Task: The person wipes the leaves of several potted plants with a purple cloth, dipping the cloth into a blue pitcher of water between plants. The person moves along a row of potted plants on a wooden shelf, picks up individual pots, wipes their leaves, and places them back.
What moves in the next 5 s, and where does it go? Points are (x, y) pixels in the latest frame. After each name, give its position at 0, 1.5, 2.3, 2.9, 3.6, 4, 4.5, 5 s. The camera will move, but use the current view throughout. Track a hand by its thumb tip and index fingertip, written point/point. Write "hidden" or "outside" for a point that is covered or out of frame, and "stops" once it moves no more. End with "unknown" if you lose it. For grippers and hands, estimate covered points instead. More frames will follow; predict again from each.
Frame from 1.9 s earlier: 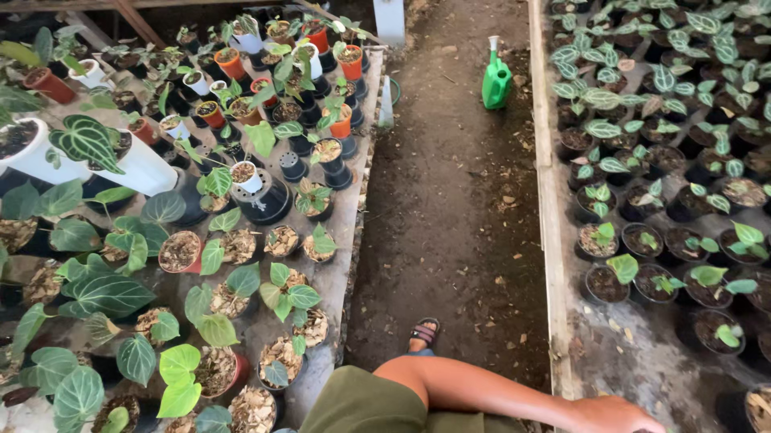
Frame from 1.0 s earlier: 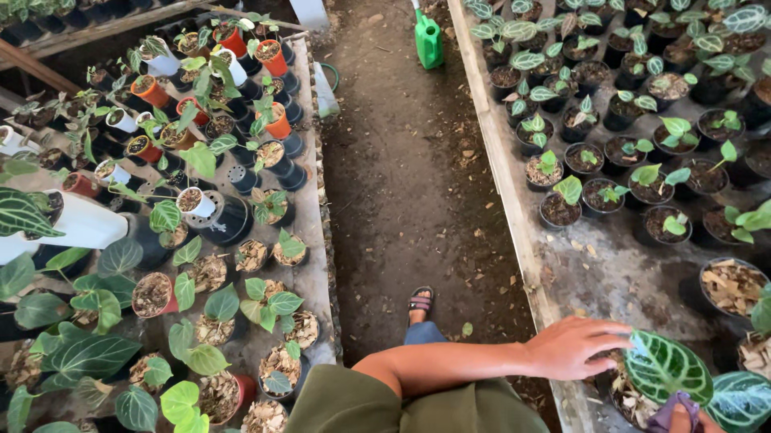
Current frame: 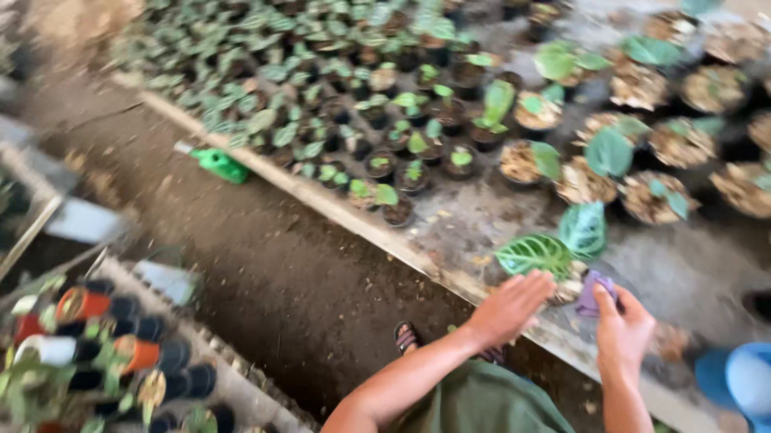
purple cloth: (595, 293) (553, 266) (541, 282) (554, 273) (526, 268) (536, 264) (605, 304) (557, 299)
left hand: (534, 321)/(550, 283) (527, 251)/(534, 251) (542, 255)/(547, 253) (529, 269)/(535, 259) (524, 245)/(534, 253) (521, 247)/(533, 254) (530, 263)/(541, 265) (503, 239)/(542, 267)
right hand: (598, 290)/(601, 282) (561, 270)/(566, 262) (554, 285)/(556, 277) (565, 266)/(565, 261) (542, 272)/(546, 266) (549, 266)/(552, 262) (612, 297)/(613, 291) (561, 297)/(568, 289)

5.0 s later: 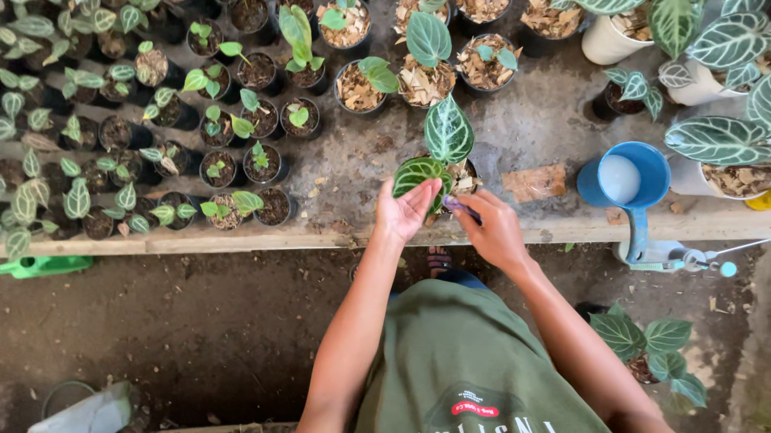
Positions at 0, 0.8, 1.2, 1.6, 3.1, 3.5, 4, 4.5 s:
purple cloth: (458, 207) (436, 187) (437, 200) (430, 214) (637, 205) (646, 210) stops
black potted plant with white-veined green leaves: (442, 166) (442, 166) (442, 166) (442, 166) (442, 166) (442, 166) (434, 171) (316, 214)
left hand: (384, 177)/(432, 183) (443, 208)/(447, 193) (444, 209)/(450, 203) (440, 213)/(448, 208) (491, 241)/(484, 220) (449, 266)/(434, 247) (396, 256)/(384, 241) (297, 262)/(297, 245)
right hand: (458, 211)/(460, 199) (438, 193)/(437, 183) (437, 201)/(434, 192) (433, 213)/(429, 203) (625, 205)/(641, 197) (471, 203)/(474, 190) (465, 198)/(460, 192) (367, 221)/(364, 214)

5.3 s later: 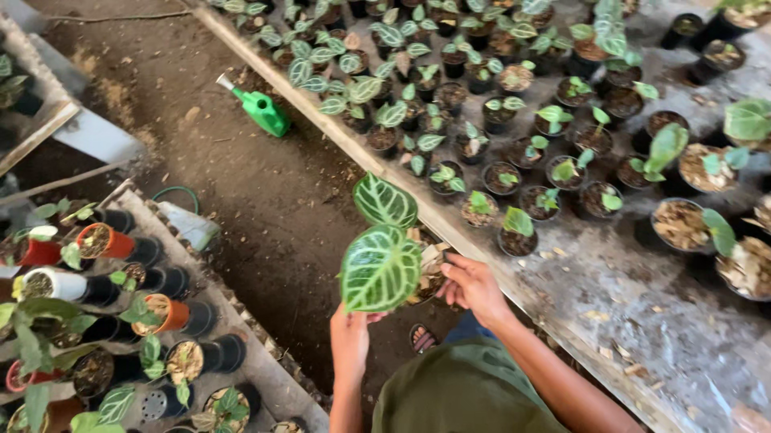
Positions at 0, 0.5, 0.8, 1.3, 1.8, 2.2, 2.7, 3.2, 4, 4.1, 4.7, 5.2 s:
black potted plant with white-veined green leaves: (398, 256) (302, 209) (258, 163) (181, 97) (86, 74) (44, 49) (15, 10) outside outside outside outside outside
left hand: (362, 304)/(374, 298) (287, 264)/(268, 252) (246, 219)/(250, 212) (181, 148)/(176, 132) (77, 112)/(84, 107) (40, 88)/(46, 87) (13, 42)/(16, 45) outside outside outside outside outside
right hand: (447, 267)/(443, 255) (355, 210)/(352, 205) (309, 161)/(311, 160) (237, 98)/(244, 102) (144, 73)/(153, 76) (98, 47)/(105, 52) (68, 9)/(77, 16) outside/(1, 7) outside outside outside outside

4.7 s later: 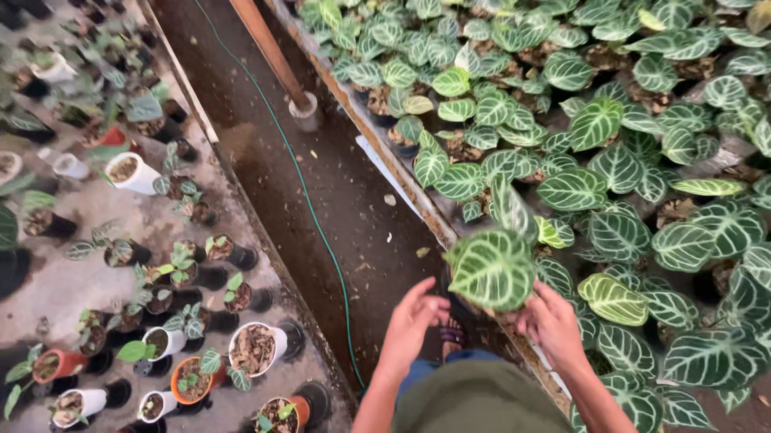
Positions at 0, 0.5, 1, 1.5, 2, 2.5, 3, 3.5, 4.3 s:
black potted plant with white-veined green leaves: (492, 267) (472, 176) (429, 106) (423, 87) (419, 80) (418, 82) (405, 109) (417, 126) (397, 63)
black potted plant with two green leaves and one yellowish leaf: (410, 123) (410, 123) (410, 123) (410, 123) (407, 123) (381, 125) (336, 139) (338, 131) (354, 75)
left hand: (433, 302)/(433, 279) (393, 186)/(398, 177) (378, 143)/(376, 142) (393, 138)/(390, 133) (392, 136)/(393, 130) (371, 141)/(373, 139) (331, 162)/(333, 161) (332, 152)/(334, 154) (338, 101)/(345, 99)
right hand: (528, 297)/(517, 280) (491, 206)/(484, 203) (443, 148)/(446, 144) (438, 132)/(449, 128) (435, 124)/(444, 121) (431, 123)/(436, 120) (413, 136)/(418, 131) (422, 151)/(428, 148) (384, 137)/(390, 131)

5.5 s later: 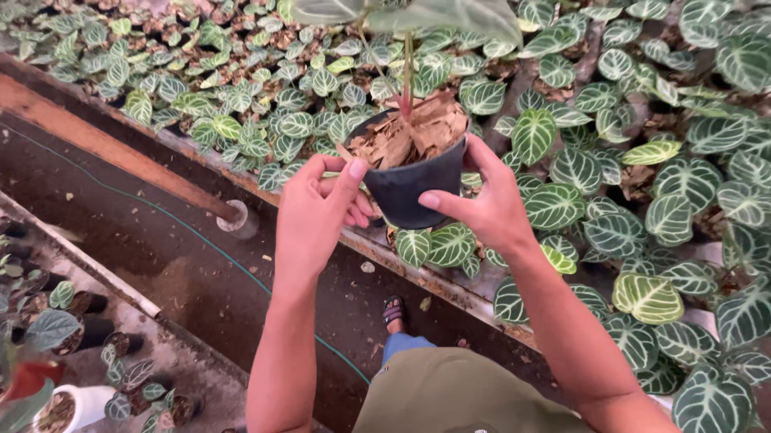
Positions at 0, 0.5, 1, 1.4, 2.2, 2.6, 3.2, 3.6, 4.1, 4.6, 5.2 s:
black potted plant with two green leaves and one yellowish leaf: (410, 156) (426, 175) (419, 139) (409, 109) (405, 95) (474, 134) (565, 293) (656, 407) outside outside outside
left hand: (359, 164)/(359, 175) (388, 184)/(358, 210) (367, 151)/(328, 168) (342, 113)/(304, 125) (344, 82)/(312, 86) (415, 121)/(407, 123) (532, 282)/(543, 258) (636, 373)/(641, 360) outside outside outside
right hand: (424, 203)/(437, 139) (468, 203)/(453, 155) (471, 161)/(445, 127) (459, 126)/(431, 97) (450, 117)/(440, 93) (470, 189)/(508, 140) (546, 346)/(580, 331) outside outside outside outside

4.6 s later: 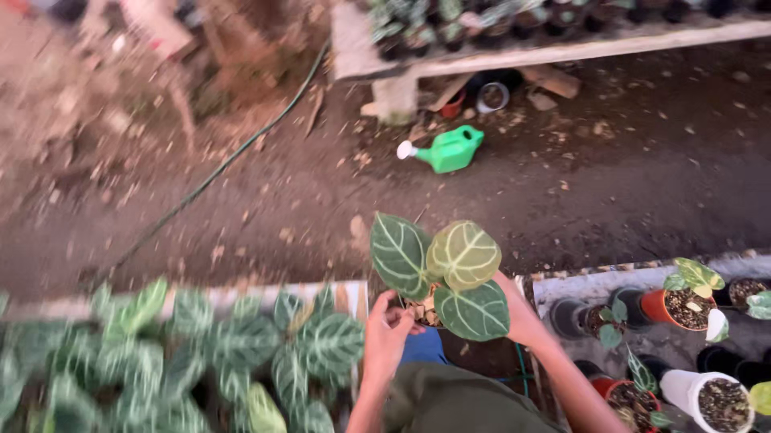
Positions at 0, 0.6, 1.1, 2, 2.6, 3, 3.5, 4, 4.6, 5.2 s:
black potted plant with two green leaves and one yellowish leaf: (431, 289) (475, 163) (578, 89) outside outside outside outside outside outside outside
left hand: (410, 311)/(404, 294) (448, 149)/(449, 137) (551, 74)/(551, 71) outside outside outside outside outside outside outside
right hand: (474, 309)/(474, 271) (515, 183)/(515, 174) (617, 112)/(615, 101) outside outside outside outside outside outside outside

